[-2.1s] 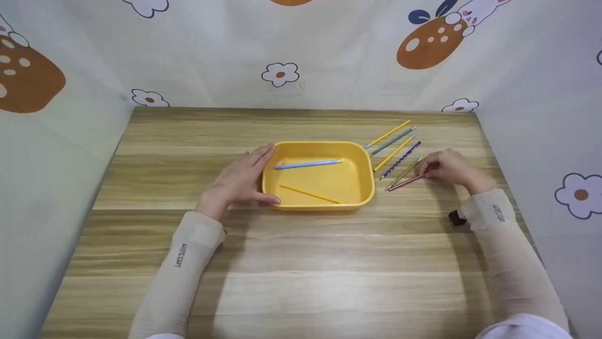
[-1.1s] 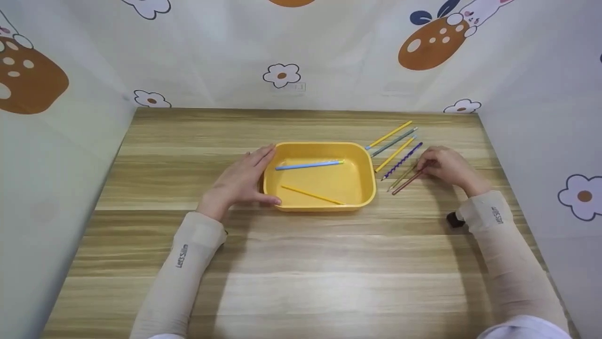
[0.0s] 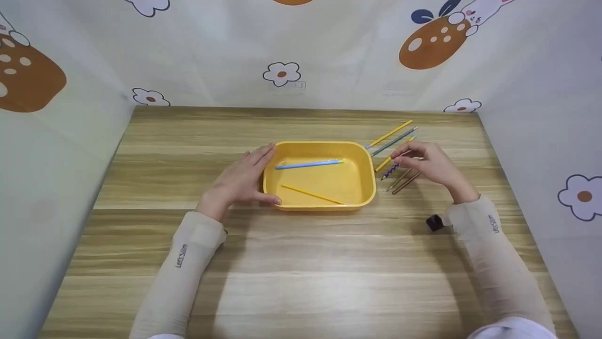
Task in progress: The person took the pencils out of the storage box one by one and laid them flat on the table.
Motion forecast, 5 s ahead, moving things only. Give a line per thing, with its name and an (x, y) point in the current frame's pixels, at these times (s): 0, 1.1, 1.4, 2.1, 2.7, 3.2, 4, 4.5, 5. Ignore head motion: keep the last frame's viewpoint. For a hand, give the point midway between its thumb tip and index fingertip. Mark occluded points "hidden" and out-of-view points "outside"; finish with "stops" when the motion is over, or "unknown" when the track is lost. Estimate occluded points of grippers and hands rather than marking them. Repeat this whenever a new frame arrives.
yellow pencil with blue end: (312, 194) (312, 194) (312, 194) (322, 195) (331, 197) (330, 179) (390, 173) (419, 178) (432, 184)
right hand: (391, 162) (337, 184) (330, 194) (329, 206) (338, 194) (358, 161) (416, 148) (442, 157) (452, 167)

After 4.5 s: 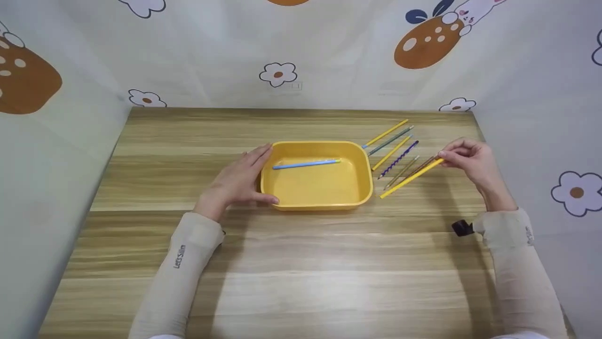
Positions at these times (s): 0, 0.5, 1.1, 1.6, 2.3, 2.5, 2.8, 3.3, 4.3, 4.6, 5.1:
yellow pencil with blue end: (415, 176) (428, 183) (421, 181) stops
right hand: (438, 156) (448, 165) (438, 164) (433, 164) (432, 165) (435, 163) (438, 161) (437, 157) (423, 149) (416, 148) (393, 144)

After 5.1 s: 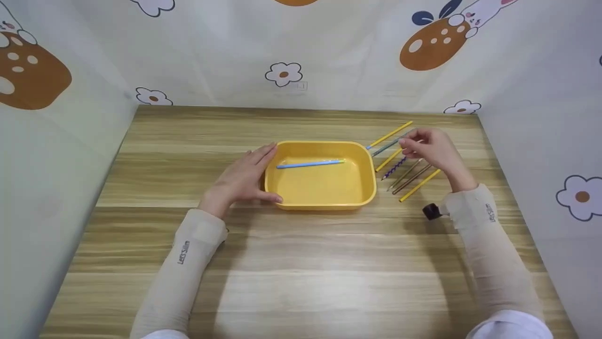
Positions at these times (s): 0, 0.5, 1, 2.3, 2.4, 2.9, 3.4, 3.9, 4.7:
blue mechanical pencil: (311, 165) (311, 165) (311, 165) (308, 176) (308, 176) (309, 179) (311, 181) (308, 175) (324, 151)
right hand: (397, 145) (363, 147) (336, 152) (329, 166) (330, 168) (338, 179) (341, 182) (335, 165) (349, 131)

